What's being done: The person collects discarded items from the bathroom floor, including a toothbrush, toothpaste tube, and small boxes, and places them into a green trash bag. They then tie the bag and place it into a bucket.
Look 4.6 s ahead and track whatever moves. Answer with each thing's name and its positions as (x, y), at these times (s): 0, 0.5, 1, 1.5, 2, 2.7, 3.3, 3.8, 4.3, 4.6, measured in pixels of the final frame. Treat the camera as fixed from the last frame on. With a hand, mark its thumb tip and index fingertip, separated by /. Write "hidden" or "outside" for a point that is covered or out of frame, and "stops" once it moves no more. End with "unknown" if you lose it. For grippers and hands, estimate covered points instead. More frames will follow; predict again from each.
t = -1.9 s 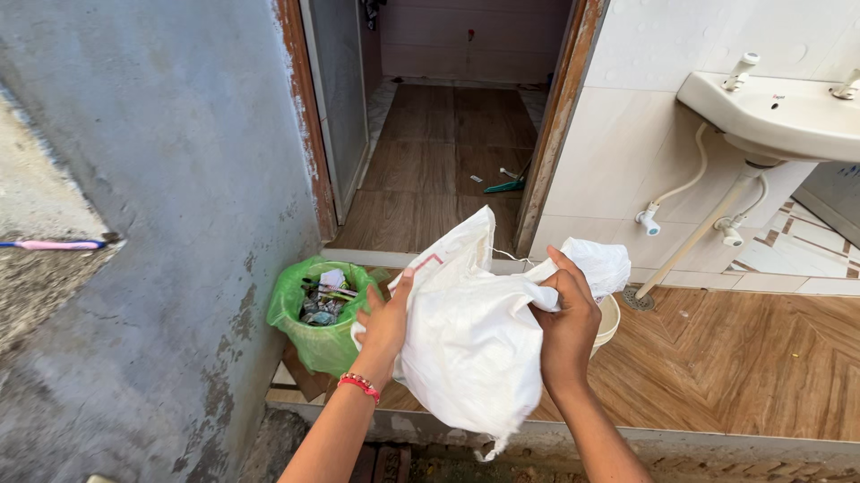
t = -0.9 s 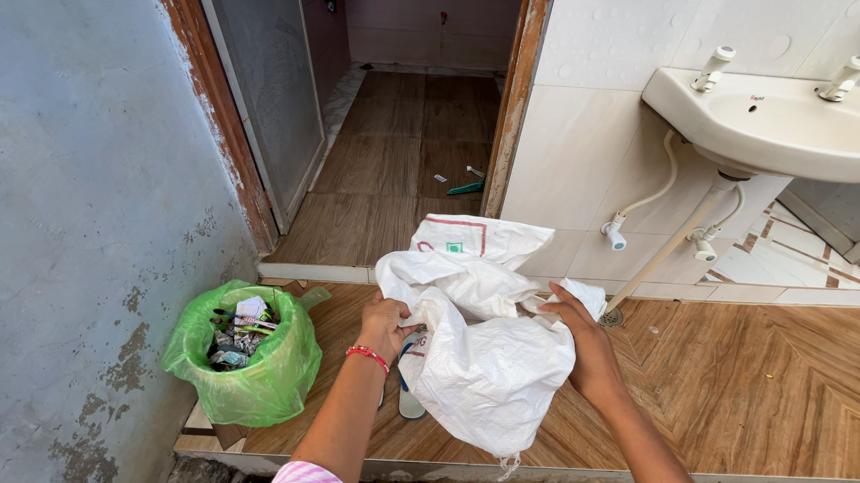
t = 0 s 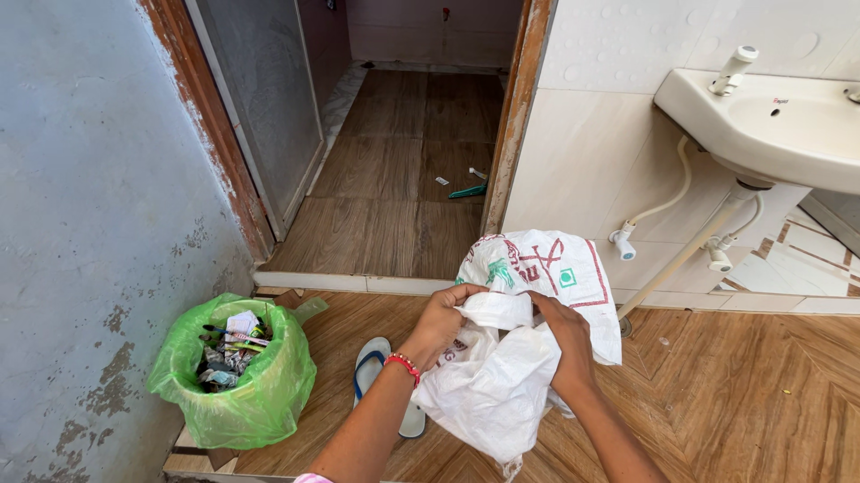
white woven sack with red print: (511, 335) (491, 309) (444, 272) (411, 245) (422, 236) (487, 251) (547, 315) (553, 342) (530, 320) (503, 299)
left hand: (468, 324)/(492, 298) (471, 287)/(459, 264) (362, 244)/(371, 266) (350, 232)/(364, 243) (387, 231)/(373, 242) (443, 257)/(449, 268) (498, 308)/(501, 303) (502, 344)/(494, 316) (486, 320)/(479, 287) (458, 281)/(455, 248)
right hand: (522, 332)/(527, 291) (497, 337)/(492, 288) (486, 303)/(476, 282) (461, 270)/(462, 259) (472, 266)/(477, 258) (516, 267)/(519, 262) (575, 363)/(575, 340) (607, 419)/(590, 376) (583, 346)/(567, 313) (525, 279)/(517, 250)

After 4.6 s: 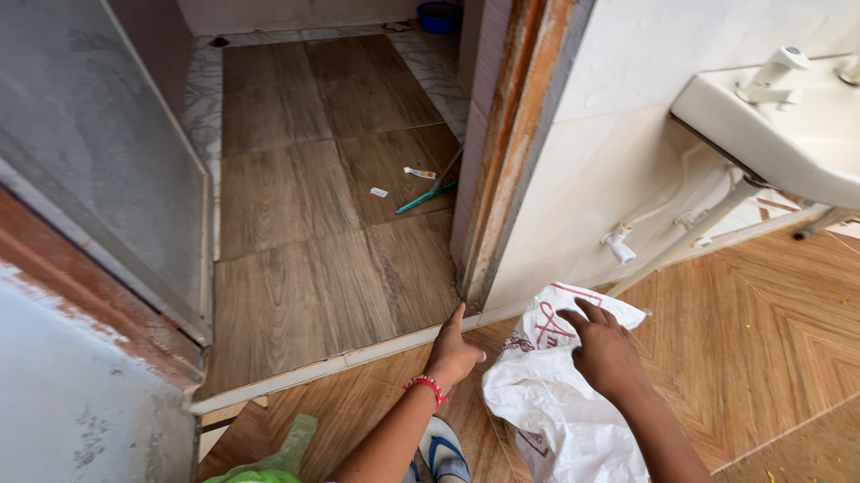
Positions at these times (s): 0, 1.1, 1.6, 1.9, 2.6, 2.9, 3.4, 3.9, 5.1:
left hand: (481, 359)/(458, 306) (321, 220)/(303, 170) (284, 207)/(270, 157) (275, 178)/(261, 125) (292, 142)/(285, 88) (271, 123)/(260, 69) (239, 74)/(228, 22) (262, 28)/outside outside
right hand: (586, 357)/(561, 312) (363, 197)/(354, 164) (355, 182)/(350, 154) (358, 151)/(354, 121) (381, 104)/(380, 73) (358, 77)/(356, 49) (316, 39)/(318, 17) outside outside

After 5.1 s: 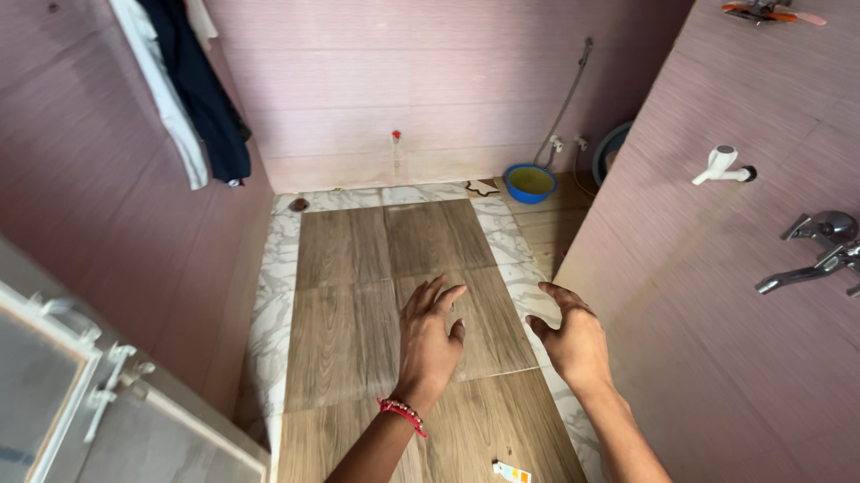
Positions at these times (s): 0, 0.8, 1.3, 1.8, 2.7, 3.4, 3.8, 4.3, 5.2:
left hand: (457, 324)/(459, 285) (450, 183)/(457, 154) (528, 145)/(540, 116) (627, 132)/(646, 104) (766, 96)/(801, 74) outside outside outside outside
right hand: (531, 320)/(545, 284) (513, 186)/(537, 161) (579, 156)/(609, 133) (677, 145)/(717, 124) (811, 118)/outside outside outside outside outside

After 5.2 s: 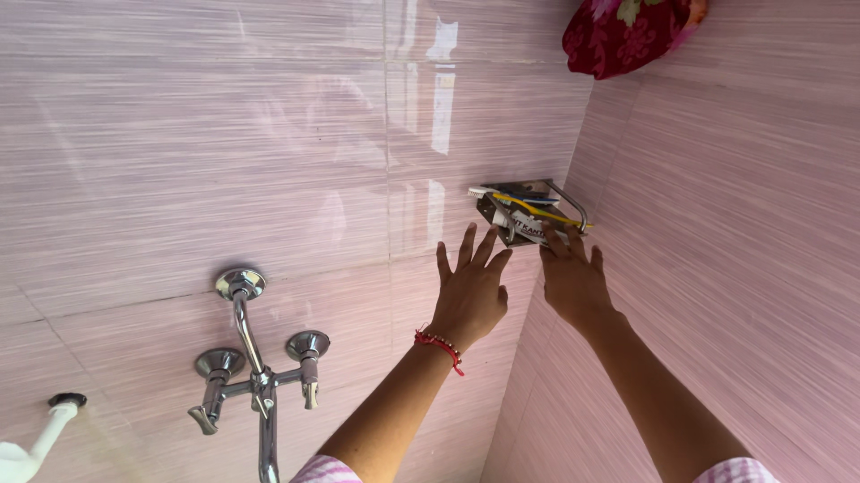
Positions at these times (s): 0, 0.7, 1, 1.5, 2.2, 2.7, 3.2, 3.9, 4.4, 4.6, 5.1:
white and orange toothpaste tube: (529, 228) (548, 224) (558, 221) (564, 206) hidden hidden hidden hidden hidden hidden hidden
left hand: (497, 291)/(508, 254) (506, 287)/(516, 251) (503, 290)/(514, 250) (520, 299)/(529, 254) (493, 352)/(490, 262) outside/(397, 456) outside unknown
right hand: (554, 270)/(544, 244) (571, 267)/(567, 236) (585, 270)/(580, 241) (585, 287)/(592, 244) (565, 360)/(583, 277) outside outside unknown

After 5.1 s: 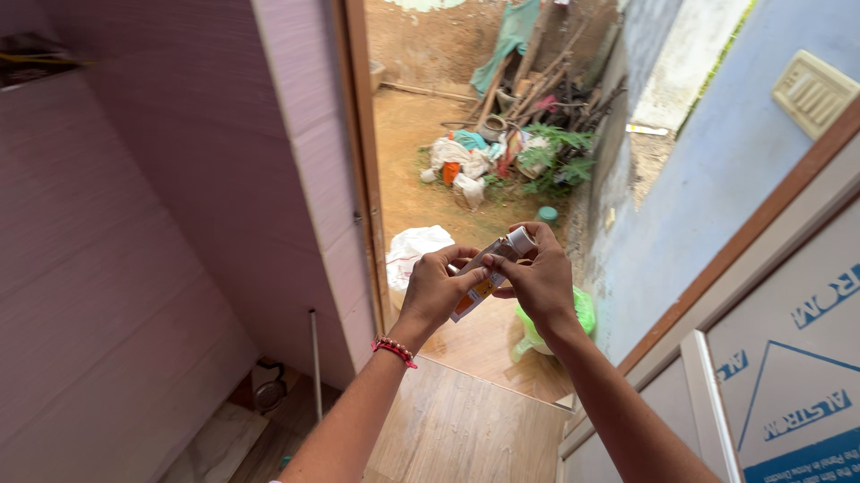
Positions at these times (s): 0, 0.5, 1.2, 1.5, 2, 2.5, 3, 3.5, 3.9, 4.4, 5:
white and orange toothpaste tube: (489, 275) (546, 228) (607, 217) (616, 222) (598, 245) (571, 301) (562, 328) (556, 334) (557, 333) (571, 323) (576, 323)
left hand: (486, 271)/(481, 260) (540, 236)/(536, 231) (584, 232)/(584, 226) (592, 236)/(593, 231) (574, 252)/(575, 247) (553, 301)/(554, 295) (545, 330)/(545, 322) (538, 333)/(537, 328) (541, 334)/(540, 324) (542, 334)/(544, 324) (543, 325)/(545, 315)
right hand: (485, 257)/(509, 235) (549, 222)/(567, 214) (626, 220)/(638, 217) (634, 228)/(646, 222) (615, 248)/(621, 244) (586, 301)/(596, 296) (576, 328)/(583, 325) (567, 338)/(574, 331) (569, 341)/(576, 334) (579, 335)/(586, 340) (573, 328)/(572, 328)

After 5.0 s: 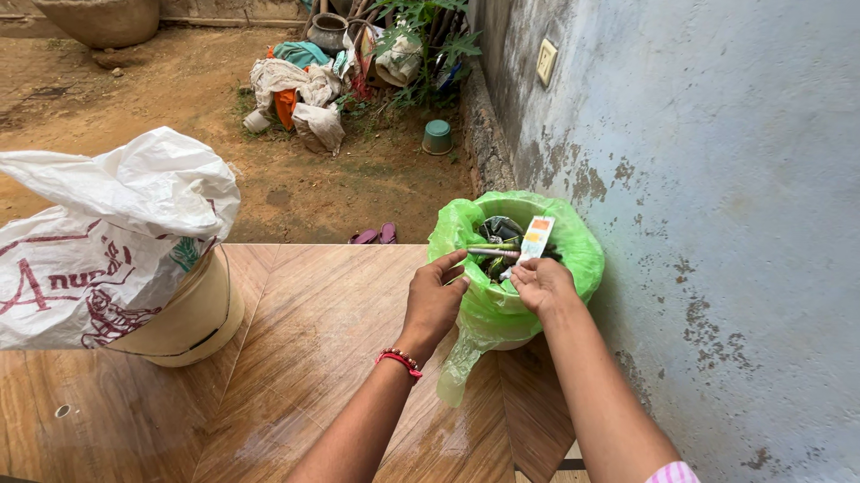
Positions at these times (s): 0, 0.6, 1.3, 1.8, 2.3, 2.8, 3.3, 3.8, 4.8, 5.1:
left hand: (465, 280)/(464, 251) (455, 291)/(453, 253) (376, 329)/(378, 284) (228, 427)/(222, 367) outside outside unknown
right hand: (525, 260)/(522, 260) (522, 265)/(518, 254) (467, 273)/(469, 261) (377, 294)/(379, 289) (226, 376)/(221, 383) outside unknown

